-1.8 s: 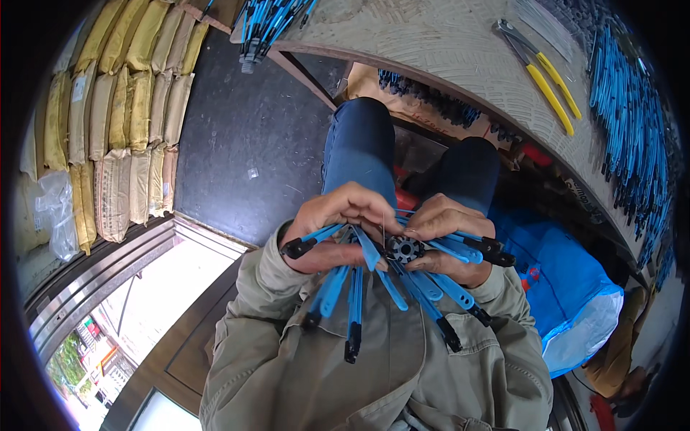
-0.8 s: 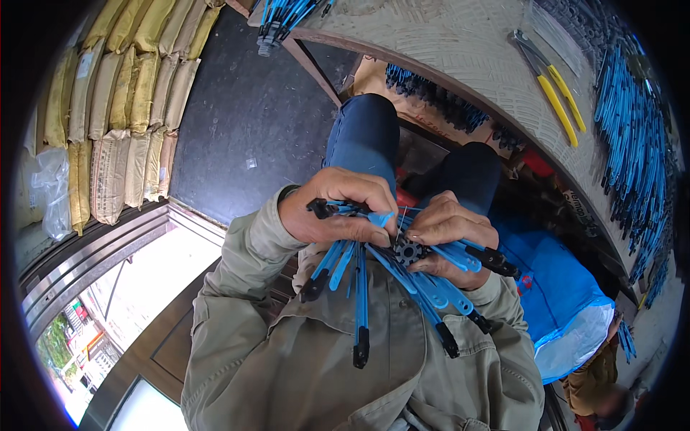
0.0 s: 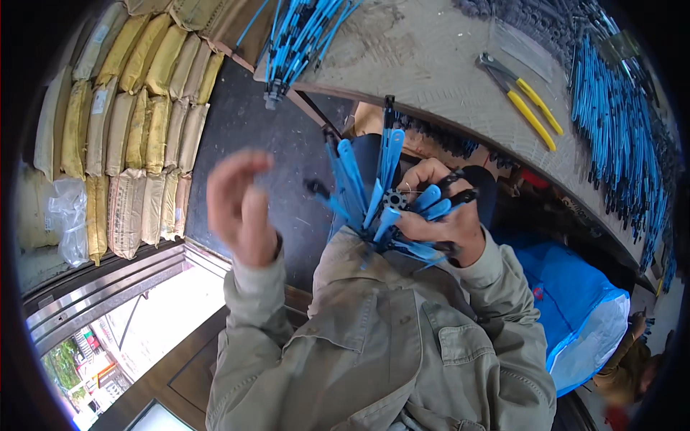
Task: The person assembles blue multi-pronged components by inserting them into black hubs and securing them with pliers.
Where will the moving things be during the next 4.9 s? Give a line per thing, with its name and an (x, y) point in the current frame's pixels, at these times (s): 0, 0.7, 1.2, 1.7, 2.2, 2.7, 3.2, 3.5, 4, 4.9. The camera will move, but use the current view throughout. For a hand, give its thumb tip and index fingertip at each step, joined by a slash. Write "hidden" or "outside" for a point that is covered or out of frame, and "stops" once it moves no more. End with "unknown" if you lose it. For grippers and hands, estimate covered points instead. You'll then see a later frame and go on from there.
blue rib assembly with black hub: (392, 205) (386, 225) (337, 254) (348, 277) (362, 269) (344, 202) (358, 236) (361, 241) (359, 244) (359, 255)
yellow-handled pliers: (517, 95) (517, 95) (517, 95) (517, 95) (517, 95) (513, 88) (471, 217) (449, 216) (430, 230) (428, 235)
left hand: (289, 198)/(274, 160) (380, 249)/(374, 211) (342, 284)/(353, 240) (372, 295)/(363, 262) (387, 278)/(377, 253) (368, 214)/(363, 197) (387, 253)/(384, 224) (391, 262)/(389, 224) (391, 271)/(391, 222) (390, 277)/(389, 227)
right hand: (390, 228)/(398, 202) (381, 248)/(401, 217) (377, 266)/(365, 248) (364, 283)/(364, 274) (377, 264)/(381, 258) (527, 110)/(540, 107) (481, 197)/(478, 182) (455, 186)/(441, 178) (444, 221)/(449, 214) (452, 235)/(439, 218)

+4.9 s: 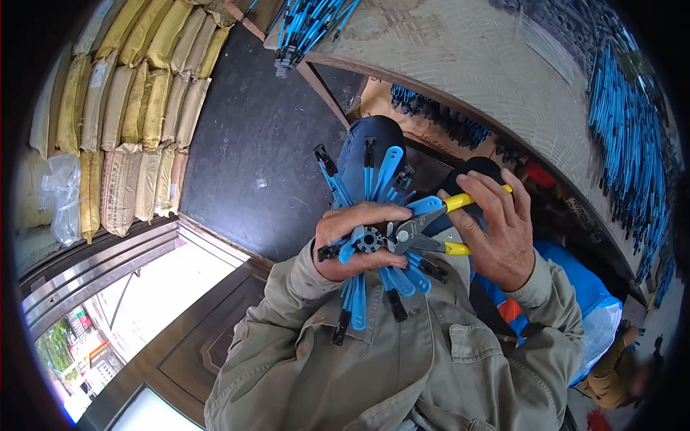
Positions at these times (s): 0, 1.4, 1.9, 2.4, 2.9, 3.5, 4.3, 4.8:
blue rib assembly with black hub: (370, 240) (372, 258) (377, 250) (376, 246) (372, 245) (381, 247) (347, 154) (411, 30)
yellow-handled pliers: (444, 224) (449, 268) (446, 246) (441, 239) (430, 241) (467, 250) (553, 97) (553, 97)
left hand: (400, 266)/(404, 213) (391, 295)/(419, 248) (401, 283)/(409, 231) (405, 276)/(404, 225) (405, 270)/(399, 223) (397, 293)/(406, 242) (379, 178)/(365, 133) (382, 14)/outside
right hand: (466, 227)/(455, 207) (468, 285)/(453, 248) (472, 260)/(453, 231) (455, 245)/(451, 222) (437, 251)/(442, 240) (490, 270)/(488, 249) (489, 170)/(522, 110) (435, 98)/(457, 47)

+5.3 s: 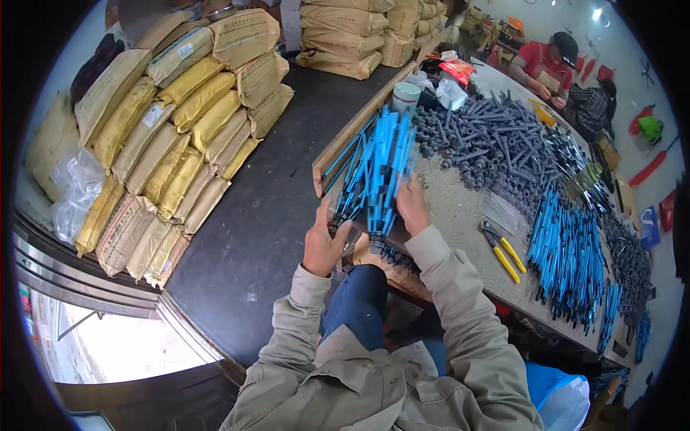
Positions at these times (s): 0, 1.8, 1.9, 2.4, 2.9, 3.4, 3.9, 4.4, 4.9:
bunch of blue ribs with black tips: hidden hidden hidden hidden (550, 258) (509, 272) (472, 267) (467, 272) (466, 281)
left hand: (344, 225)/(328, 200) (428, 236)/(428, 207) (434, 236)/(435, 208) (466, 269)/(476, 253) (474, 265)/(479, 257) (474, 239)/(478, 234) (472, 237)/(472, 243) (470, 242)/(469, 244) (477, 257)/(480, 253)
right hand: (400, 177)/(400, 174) (544, 237)/(550, 233) (549, 238)/(556, 234) (552, 249)/(559, 249) (552, 251)/(560, 248) (506, 292)/(512, 290) (469, 297)/(462, 290) (548, 235)/(550, 242) (564, 285)/(563, 287)

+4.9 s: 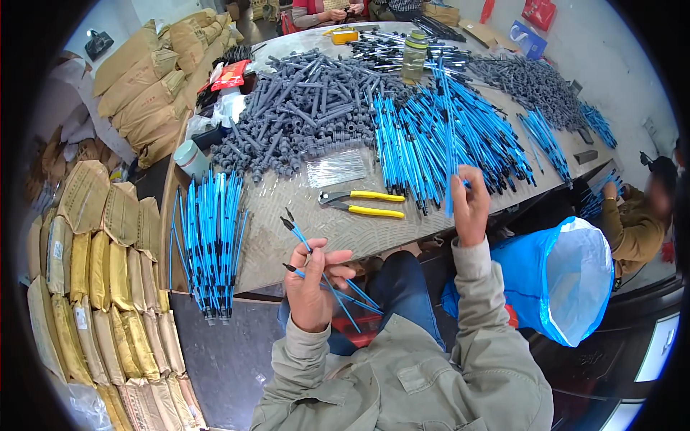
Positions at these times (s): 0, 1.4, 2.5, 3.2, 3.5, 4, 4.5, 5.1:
bunch of blue ribs with black tips: (326, 278) (299, 263) (351, 295) (328, 279) (323, 283) (340, 301) (343, 312) (347, 281)
left hand: (314, 252)/(321, 241) (264, 245)/(268, 243) (352, 288)/(367, 287) (321, 276)/(328, 257) (312, 273)/(320, 264) (329, 307)/(343, 298) (345, 317)/(365, 320) (342, 268)/(352, 249)
right hand: (453, 178)/(454, 180) (425, 167)/(426, 166) (427, 101)/(428, 104) (363, 296)/(367, 280) (356, 300)/(356, 284) (396, 127)/(400, 126) (420, 104)/(427, 107) (404, 295)/(411, 285)

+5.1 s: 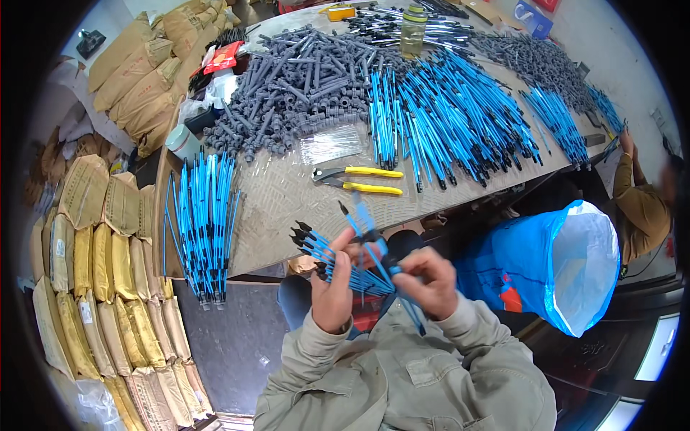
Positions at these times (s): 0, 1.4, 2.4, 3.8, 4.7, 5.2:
bunch of blue ribs with black tips: (339, 264) (344, 285) (325, 267) (295, 286) (312, 268) (316, 300)
left hand: (333, 250)/(344, 230) (342, 276)/(360, 288) (320, 256)/(330, 240) (271, 278)/(281, 260) (303, 264)/(304, 248) (321, 304)/(328, 292)
right hand: (400, 278)/(407, 268) (409, 79)/(420, 68) (368, 274)/(366, 250) (478, 123)/(473, 122) (381, 284)/(381, 279) (408, 131)/(419, 126)

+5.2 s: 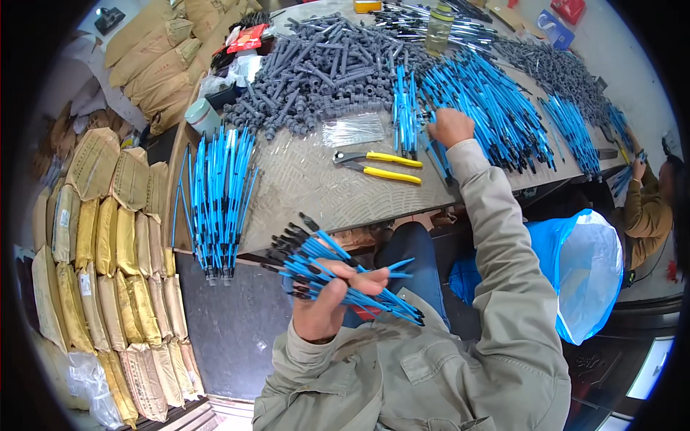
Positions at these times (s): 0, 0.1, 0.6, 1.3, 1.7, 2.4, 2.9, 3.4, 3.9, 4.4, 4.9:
bunch of blue ribs with black tips: (336, 275) (340, 276) (338, 275) (346, 264) (346, 267) (345, 264) (350, 268) (337, 272) (315, 263) (318, 257) (324, 254)
left hand: (341, 279)/(349, 268) (348, 285)/(356, 273) (355, 280)/(362, 269) (359, 269)/(364, 259) (361, 268)/(368, 258) (355, 260)/(364, 250) (355, 262)/(365, 255) (345, 267)/(356, 257) (317, 252)/(325, 243) (315, 248)/(321, 235) (342, 252)/(337, 237)
right hand: (431, 123)/(441, 119) (435, 121)/(447, 118) (454, 113)/(460, 115) (444, 112)/(454, 110) (414, 108)/(416, 107) (428, 120)/(434, 124) (432, 114)/(440, 108) (451, 90)/(457, 91) (464, 136)/(459, 130) (380, 275)/(375, 276) (382, 271)/(376, 239)

